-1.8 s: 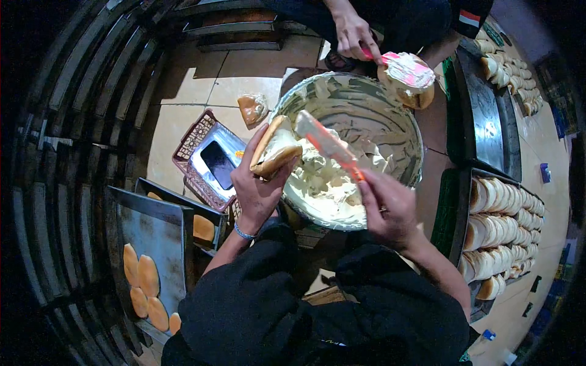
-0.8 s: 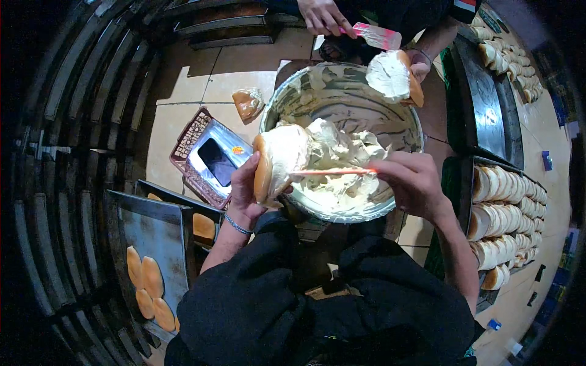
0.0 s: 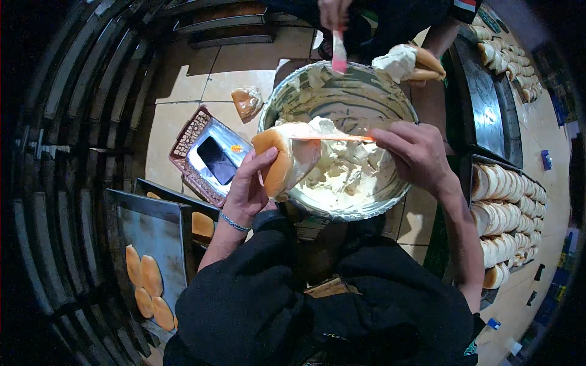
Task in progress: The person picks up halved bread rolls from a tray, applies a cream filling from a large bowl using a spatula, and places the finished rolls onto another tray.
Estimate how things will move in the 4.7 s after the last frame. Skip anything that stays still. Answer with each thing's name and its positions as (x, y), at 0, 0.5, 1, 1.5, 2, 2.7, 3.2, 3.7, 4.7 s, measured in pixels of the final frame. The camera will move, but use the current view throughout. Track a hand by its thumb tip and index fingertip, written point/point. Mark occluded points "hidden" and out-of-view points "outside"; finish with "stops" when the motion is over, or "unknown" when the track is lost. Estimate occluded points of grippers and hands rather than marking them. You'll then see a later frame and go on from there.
orange spatula: (330, 138) (298, 192) (366, 177) stops
folded bread roll with cream: (286, 158) (259, 136) (239, 143) (291, 132) (504, 290) (501, 299) hidden hidden hidden
wide oval bread roll: (134, 265) (134, 265) (134, 265) (134, 265) (134, 265) (134, 265) (134, 265) (134, 265) (107, 296)
bread roll with torn edge: (144, 302) (144, 302) (144, 302) (144, 302) (144, 302) (144, 302) (144, 302) (144, 302) (134, 322)
long oval bread roll: (163, 313) (163, 313) (163, 313) (163, 313) (163, 313) (163, 313) (163, 313) (163, 313) (151, 318)
left hand: (271, 149)/(278, 141) (241, 129)/(257, 120) (229, 141)/(234, 132) (302, 156)/(294, 125) (445, 262)/(469, 190) (240, 146)/(240, 116) (147, 266)/(142, 264) (133, 271)/(130, 275) (102, 300)/(100, 295)
right hand: (385, 146)/(373, 134) (353, 202)/(338, 188) (391, 175)/(390, 172) (356, 194)/(403, 108) (473, 288)/(506, 283) (482, 283)/(499, 289) (511, 264)/(515, 257) (468, 153)/(455, 138) (133, 290)/(118, 269)

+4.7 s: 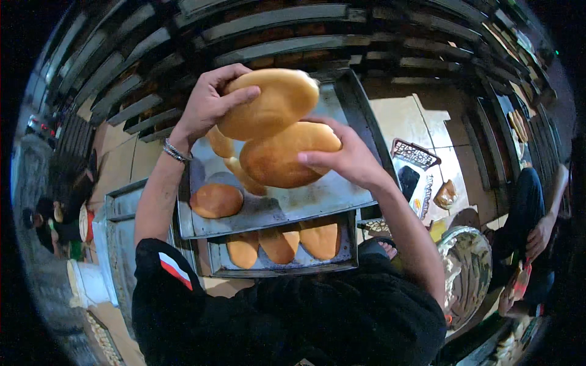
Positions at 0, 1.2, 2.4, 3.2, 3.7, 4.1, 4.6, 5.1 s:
orange spatula: (437, 311) (437, 311) (437, 311) (437, 311) (437, 311) (430, 306) (430, 304) (420, 300)
large oval bread roll: (288, 154) (423, 165) (475, 230) (470, 233) (474, 228) (435, 204) (396, 186) (388, 194)
wide oval bread roll: (268, 102) (311, 189) (311, 184) stops
bread roll with torn edge: (220, 142) (332, 116) stops
long oval bread roll: (245, 174) (289, 149) stops
left hand: (255, 90)/(255, 84) (335, 190)/(336, 161) (484, 246)/(485, 241) (482, 251)/(487, 237) (485, 248)/(488, 241) (465, 218)/(463, 216) (425, 195)/(434, 200) (421, 199)/(427, 203)
right hand: (306, 155)/(313, 121) (446, 181)/(443, 169) (485, 276)/(479, 273) (483, 279)/(494, 262) (494, 286)/(496, 268) (429, 310)/(437, 311) (438, 315)/(437, 315) (425, 309)/(423, 311)

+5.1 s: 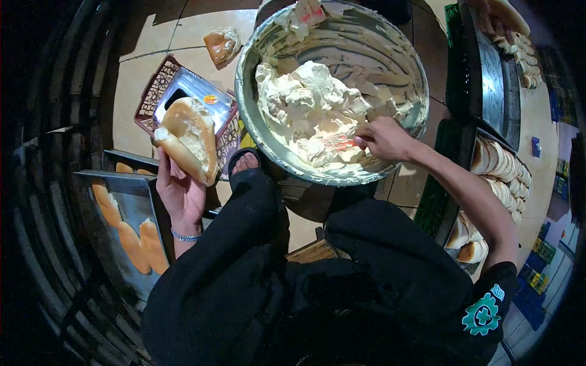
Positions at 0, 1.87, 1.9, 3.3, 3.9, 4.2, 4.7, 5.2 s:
orange spatula: (339, 143) (328, 92) (328, 90) (329, 43) (329, 74) (323, 88) (336, 83) (325, 53)
large oval bread roll: (188, 140) (273, 115) (273, 114) (254, 86) (232, 81) (260, 78) (236, 88) (282, 122)
left hand: (157, 152)/(172, 131) (227, 105)/(269, 87) (228, 105)/(268, 86) (217, 81)/(245, 67) (260, 103)/(227, 64) (278, 99)/(247, 53) (250, 98)/(223, 71) (240, 127)/(268, 89)
right hand: (357, 140)/(362, 141) (377, 103)/(364, 77) (378, 104)/(366, 77) (384, 118)/(370, 82) (379, 117)/(362, 111) (365, 129)/(353, 132) (397, 145)/(384, 111) (392, 83)/(373, 54)

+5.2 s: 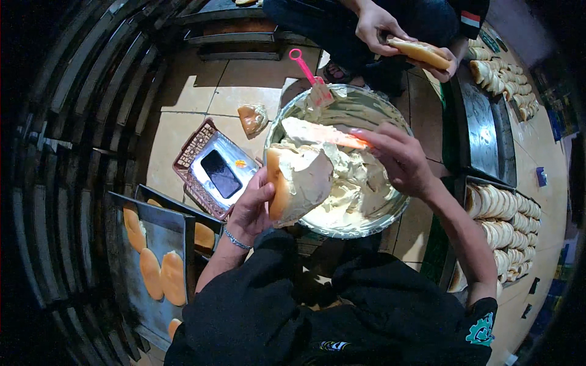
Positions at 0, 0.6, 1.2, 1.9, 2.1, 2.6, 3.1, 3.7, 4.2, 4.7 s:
orange spatula: (325, 135) (370, 144) (312, 160) (327, 123) (308, 140) (359, 144) (314, 165) (327, 127) (342, 150) (329, 156)
large oval bread roll: (298, 183) (287, 185) (276, 161) (279, 162) (284, 172) (251, 152) (279, 153) (266, 161) (278, 172) (280, 174)
left hand: (270, 183)/(288, 160) (260, 199)/(279, 162) (257, 154)/(267, 147) (253, 155)/(270, 147) (256, 162)/(279, 152) (264, 172)/(249, 139) (292, 165)/(271, 133) (272, 168)/(263, 148) (256, 173)/(272, 153) (258, 175)/(277, 154)
right hand: (373, 152)/(355, 134) (414, 154)/(392, 140) (361, 187)/(342, 167) (366, 164)/(352, 139) (360, 166)/(343, 143) (386, 179)/(376, 163) (337, 201)/(329, 184) (371, 180)/(358, 154) (382, 160)/(366, 147) (386, 161)/(366, 145)

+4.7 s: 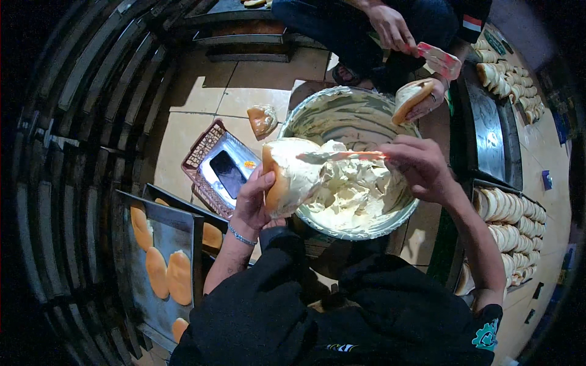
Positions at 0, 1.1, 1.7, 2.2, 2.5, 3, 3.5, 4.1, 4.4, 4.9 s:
orange spatula: (341, 156) (329, 168) (344, 139) (344, 164) (367, 180) stops
large oval bread roll: (291, 174) (273, 152) (285, 168) (281, 163) (321, 145) (488, 304) (475, 301) (479, 306) hidden hidden
left hand: (270, 175)/(288, 155) (264, 148)/(271, 141) (289, 178)/(285, 153) (280, 172)/(273, 149) (312, 165)/(303, 137) (408, 238)/(419, 172) (326, 165)/(329, 122) (143, 225)/(149, 214) (154, 276)/(152, 273) (151, 275)/(155, 275)
right hand: (396, 163)/(377, 146) (374, 192)/(357, 174) (395, 164)/(381, 146) (366, 185)/(371, 181) (350, 197)/(388, 113) (474, 315)/(500, 319) (466, 305)/(484, 313) (454, 312)/(466, 313) (421, 263)/(433, 250) (421, 231)/(427, 215)

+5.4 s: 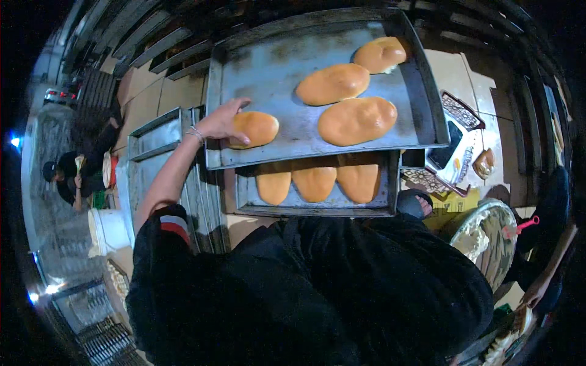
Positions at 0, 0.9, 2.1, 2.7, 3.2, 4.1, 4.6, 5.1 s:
orange spatula: (470, 277) (470, 277) (470, 277) (470, 277) (470, 277) (455, 270) (478, 248) (456, 267)
small oval bread roll: (252, 129) (520, 291) (503, 296) (499, 292) (518, 289) (501, 189) (487, 189) (488, 197)
left hand: (249, 137)/(247, 105) (534, 294)/(543, 271) (521, 272)/(517, 274) (517, 283)/(514, 277) (531, 274)/(529, 267) (503, 156)/(504, 171) (472, 149)/(473, 159) (471, 154)/(474, 167)
right hand: (476, 314)/(487, 307) (541, 309)/(540, 299) (493, 319)/(508, 310) (497, 312)/(505, 296) (514, 319)/(519, 302) (453, 284)/(456, 283) (481, 268)/(484, 266) (461, 285)/(464, 284)

